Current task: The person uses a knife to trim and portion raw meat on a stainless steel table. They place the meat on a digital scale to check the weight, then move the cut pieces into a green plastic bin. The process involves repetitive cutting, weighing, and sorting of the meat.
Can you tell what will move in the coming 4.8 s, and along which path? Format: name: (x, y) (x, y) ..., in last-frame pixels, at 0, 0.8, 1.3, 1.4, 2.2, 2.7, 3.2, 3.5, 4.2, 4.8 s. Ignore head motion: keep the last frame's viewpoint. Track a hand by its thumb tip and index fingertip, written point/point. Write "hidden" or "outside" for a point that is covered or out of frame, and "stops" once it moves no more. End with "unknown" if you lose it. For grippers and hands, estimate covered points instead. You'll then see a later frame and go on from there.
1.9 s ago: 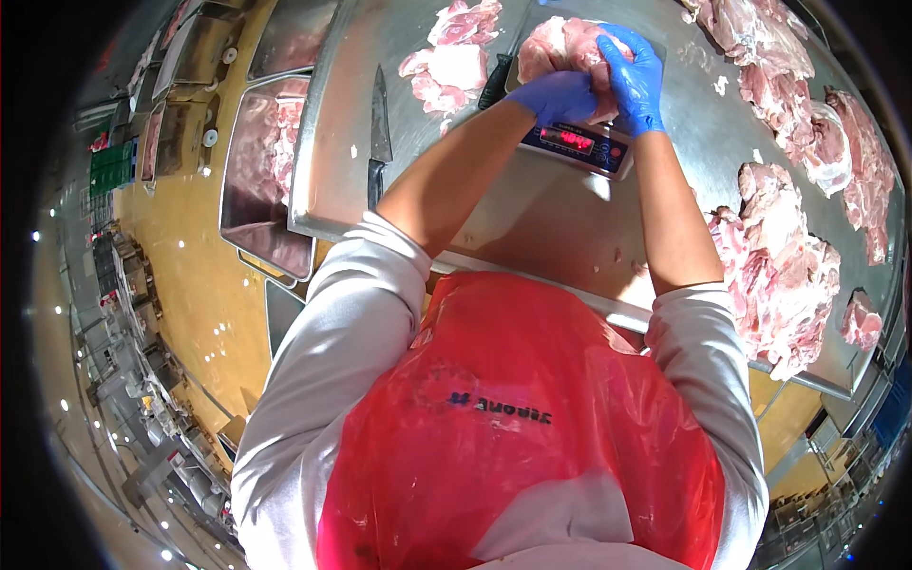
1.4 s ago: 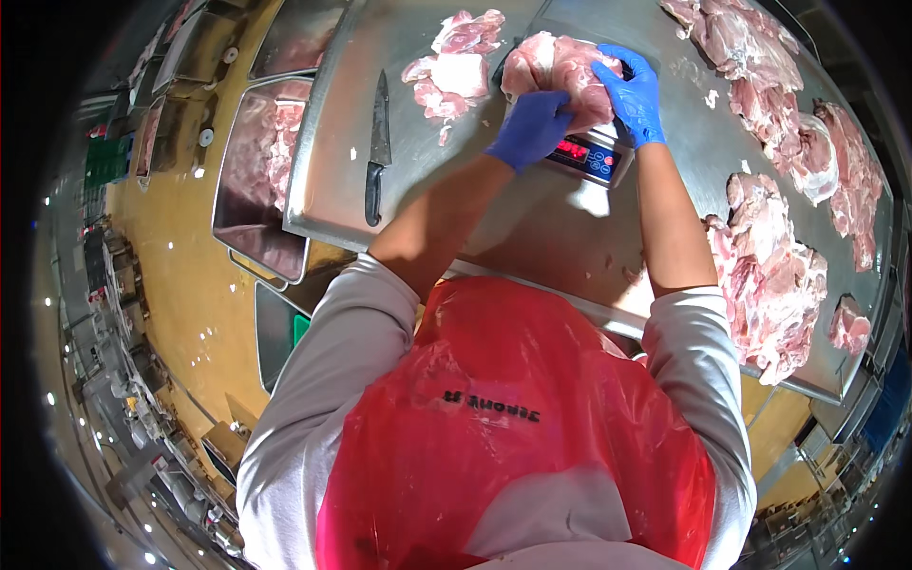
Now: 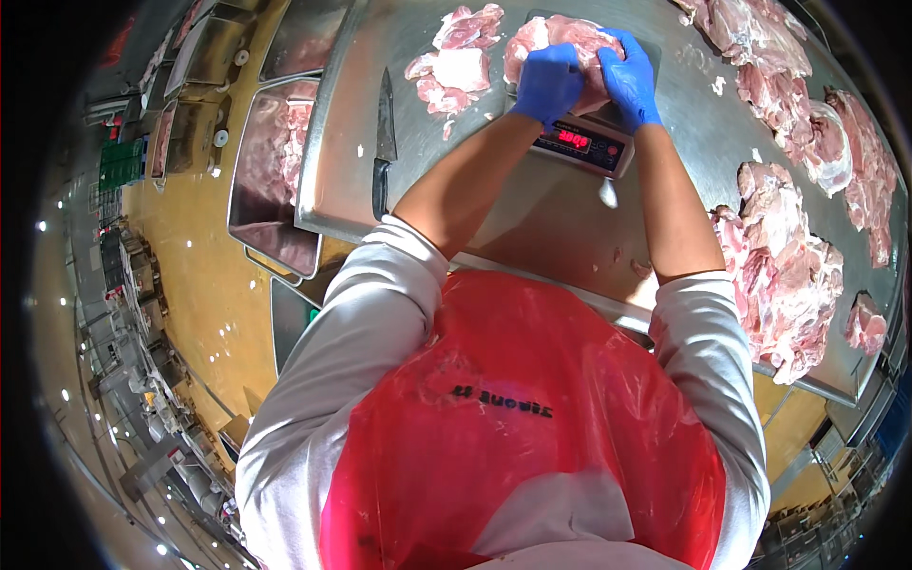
round chunk of raw meat: (564, 54) (570, 58) (572, 57) (572, 56) (574, 59) (571, 61) (581, 62) (592, 72) stops
left hand: (578, 67)/(573, 69) (574, 80)/(572, 75) (581, 82)/(575, 76) (581, 80)/(575, 75) (572, 74)/(571, 69) (569, 61)/(557, 39) (579, 74)/(573, 54) (521, 47)/(520, 27) (557, 119)/(558, 75) (359, 125)/(341, 116)
right hand: (599, 49)/(600, 37) (605, 53)/(608, 40) (607, 52)/(609, 40) (605, 51)/(607, 39) (607, 54)/(611, 42) (607, 53)/(608, 40) (617, 62)/(622, 44) (656, 68)/(668, 43) (648, 91)/(654, 66) (728, 113)/(729, 96)

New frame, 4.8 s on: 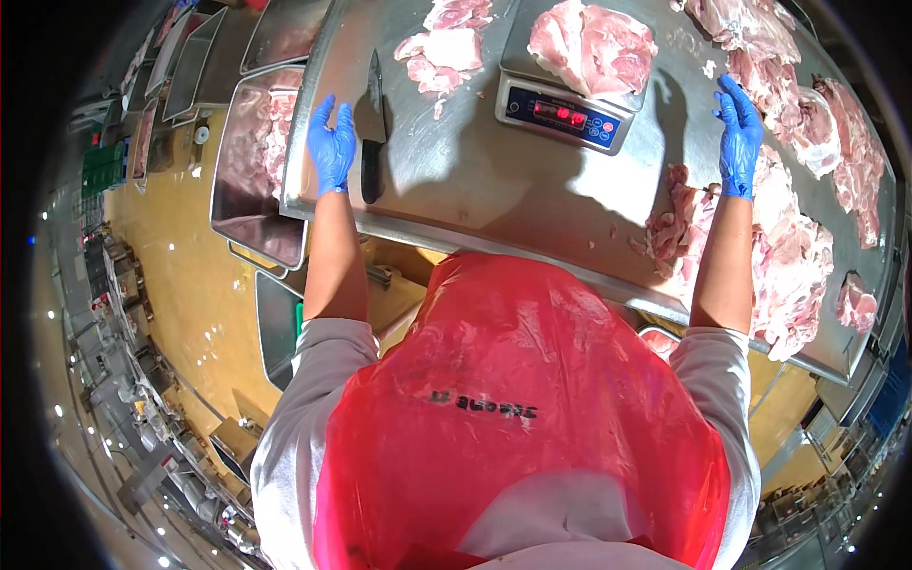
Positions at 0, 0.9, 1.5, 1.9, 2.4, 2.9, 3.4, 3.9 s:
round chunk of raw meat: (591, 50) (553, 78) (305, 324) (338, 360) (338, 360) hidden hidden hidden
left hand: (349, 105)/(330, 97) (522, 50)/(510, 64) (290, 391)/(277, 362) (373, 364)/(382, 366) (404, 266)/(396, 258) (376, 187)/(354, 176) (379, 149)/(367, 136) (280, 169)/(283, 162)
right hand: (722, 94)/(722, 78) (548, 53)/(555, 26) (320, 376)/(271, 364) (422, 234)/(403, 223) (587, 221)/(572, 207) (707, 218)/(712, 210) (543, 170)/(535, 157) (300, 115)/(296, 109)

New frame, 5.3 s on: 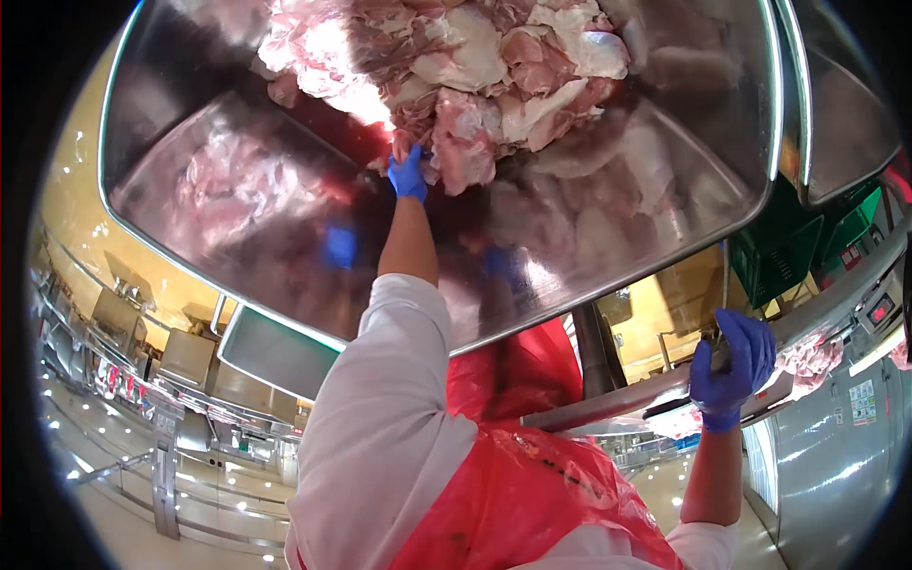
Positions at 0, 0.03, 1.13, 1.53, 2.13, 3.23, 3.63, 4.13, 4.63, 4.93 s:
large black-handled knife: (701, 388) (701, 388) (701, 388) (701, 388) (701, 388) (701, 388) (701, 388) (727, 353) (708, 414) (740, 430)
long slab of raw meat: (450, 137) (452, 137) (465, 166) (566, 217) (749, 476) (761, 392) (763, 381) (755, 420) (754, 420) (763, 408)
narrow strip of raw meat: hidden hidden hidden hidden (684, 483) (700, 462) stops
left hand: (420, 147)/(406, 145) (419, 150)/(395, 152) (446, 180)/(468, 152) (502, 251)/(540, 171) (756, 497)/(770, 486) (759, 410)/(783, 389) (752, 418)/(770, 401) (674, 364)/(692, 343) (685, 419)/(695, 408) (723, 435)/(740, 435)
right hand: (706, 338)/(720, 312) (706, 339)/(720, 312) (696, 322)/(714, 300) (635, 441)/(737, 414) (727, 480)/(741, 471) (766, 404)/(785, 407) (754, 408)/(762, 399) (714, 422)/(725, 421) (719, 410)/(727, 414) (732, 402)/(737, 403)

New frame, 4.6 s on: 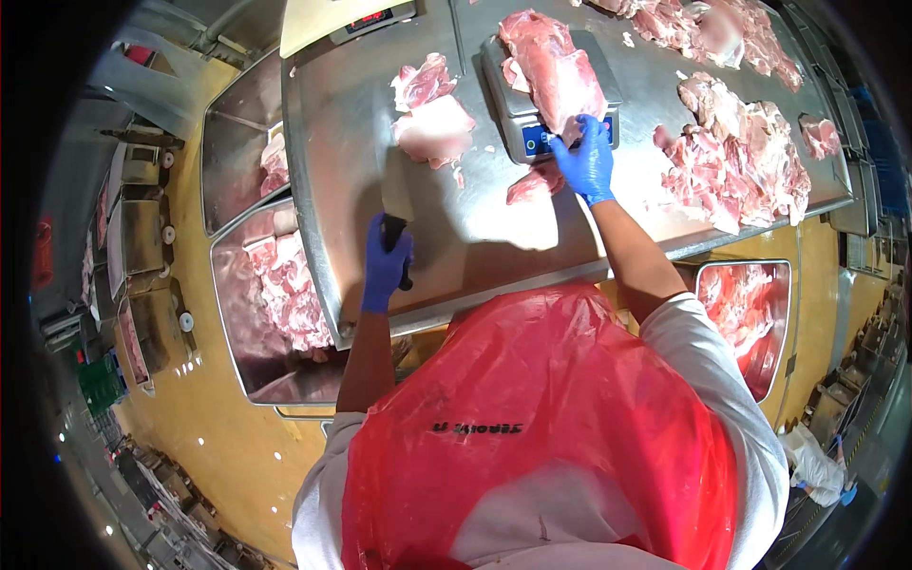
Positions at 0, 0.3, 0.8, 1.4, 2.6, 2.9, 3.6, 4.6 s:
large black-handled knife: (396, 208) (489, 121) (533, 116) (552, 111) (578, 88) (562, 100) (551, 114) (459, 55)
long slab of raw meat: (553, 74) (551, 63) (545, 57) (547, 54) (545, 55) (553, 58) (535, 54) (535, 54)
left hand: (407, 231)/(398, 222) (469, 156)/(472, 126) (504, 148)/(523, 110) (526, 157)/(540, 127) (556, 105)/(579, 72) (516, 121)/(554, 95) (544, 126)/(563, 92) (476, 77)/(469, 62)
right hand: (554, 137)/(579, 117) (558, 116)/(574, 103) (575, 118)/(582, 114) (556, 113)/(553, 116) (587, 110)/(588, 98) (579, 122)/(575, 106) (542, 126)/(540, 122) (673, 81)/(669, 56)

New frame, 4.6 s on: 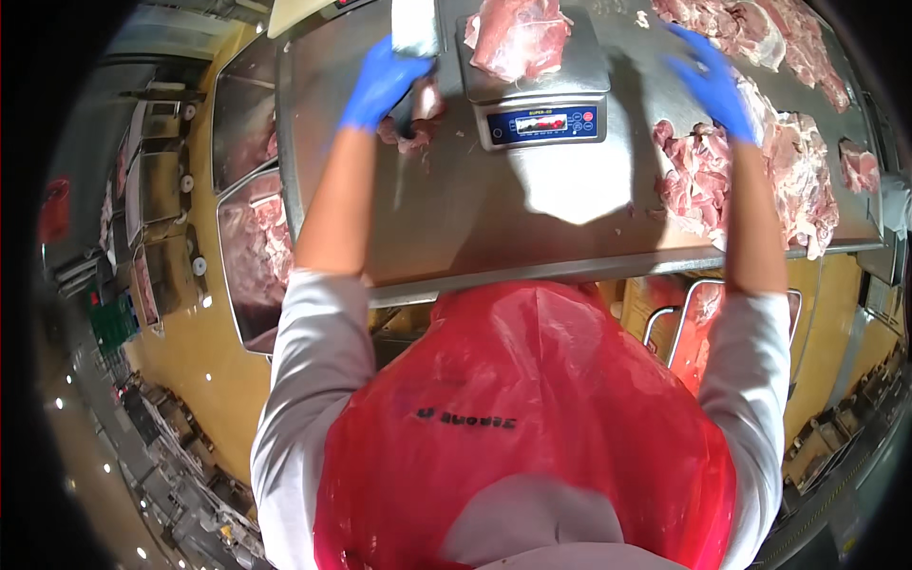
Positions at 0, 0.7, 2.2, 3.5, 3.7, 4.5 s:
large black-handled knife: (415, 43) (460, 26) (552, 25) (560, 23) (555, 6) (557, 69)
long slab of raw meat: (517, 34) (520, 42) (495, 50) (534, 33) (538, 38) (577, 32)
small meat trimming: hidden hidden (558, 34) (562, 39) (566, 39) (619, 65)
left hand: (435, 65)/(433, 47) (469, 35)/(474, 14) (562, 54)/(537, 14) (569, 69)/(538, 17) (570, 60)/(539, 15) (570, 97)/(526, 34)
right hand: (679, 73)/(678, 44) (486, 90)/(478, 61) (561, 41)/(558, 38) (561, 34)/(560, 27) (564, 35)/(565, 30) (613, 55)/(601, 41)

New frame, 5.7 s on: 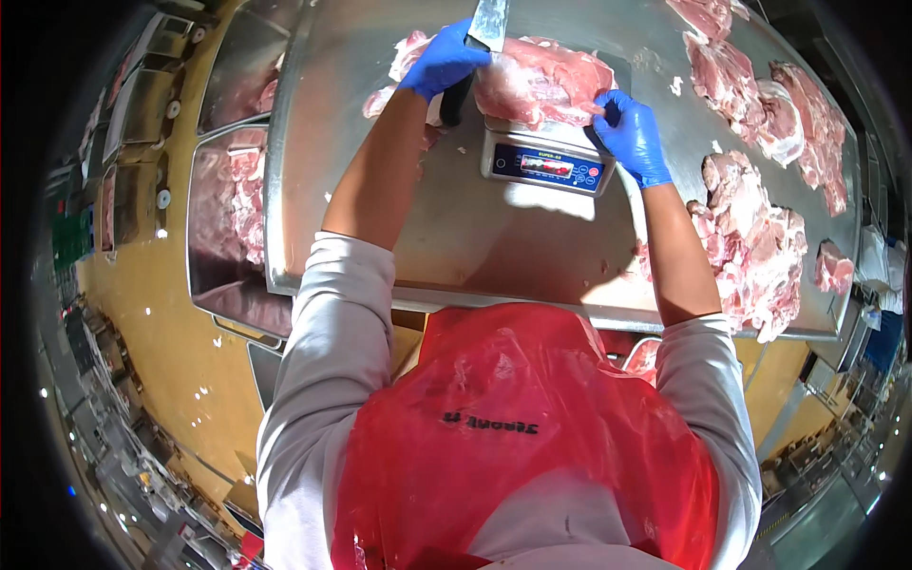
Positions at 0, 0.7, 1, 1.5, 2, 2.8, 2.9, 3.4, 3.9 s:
large black-handled knife: (480, 43) (554, 125) (572, 113) (595, 126) (420, 171) (441, 126) (394, 200) (326, 505) (249, 268)
long slab of raw meat: (543, 83) (548, 84) (535, 85) (561, 101) (561, 101) (476, 184) (426, 255) (308, 461) (269, 419)
left hand: (497, 54)/(502, 37) (538, 150)/(546, 108) (561, 135)/(568, 92) (598, 142)/(605, 98) (439, 198)/(435, 173) (474, 158)/(472, 145) (427, 224)/(424, 202) (323, 490)/(320, 484) (269, 274)/(259, 260)
right hand: (597, 115)/(601, 103) (594, 114)/(597, 108) (594, 105)/(596, 103) (608, 111)/(605, 109) (734, 258)/(738, 250) (499, 139)/(478, 98) (457, 196)/(416, 161) (332, 367)/(297, 358) (338, 220)/(328, 201)

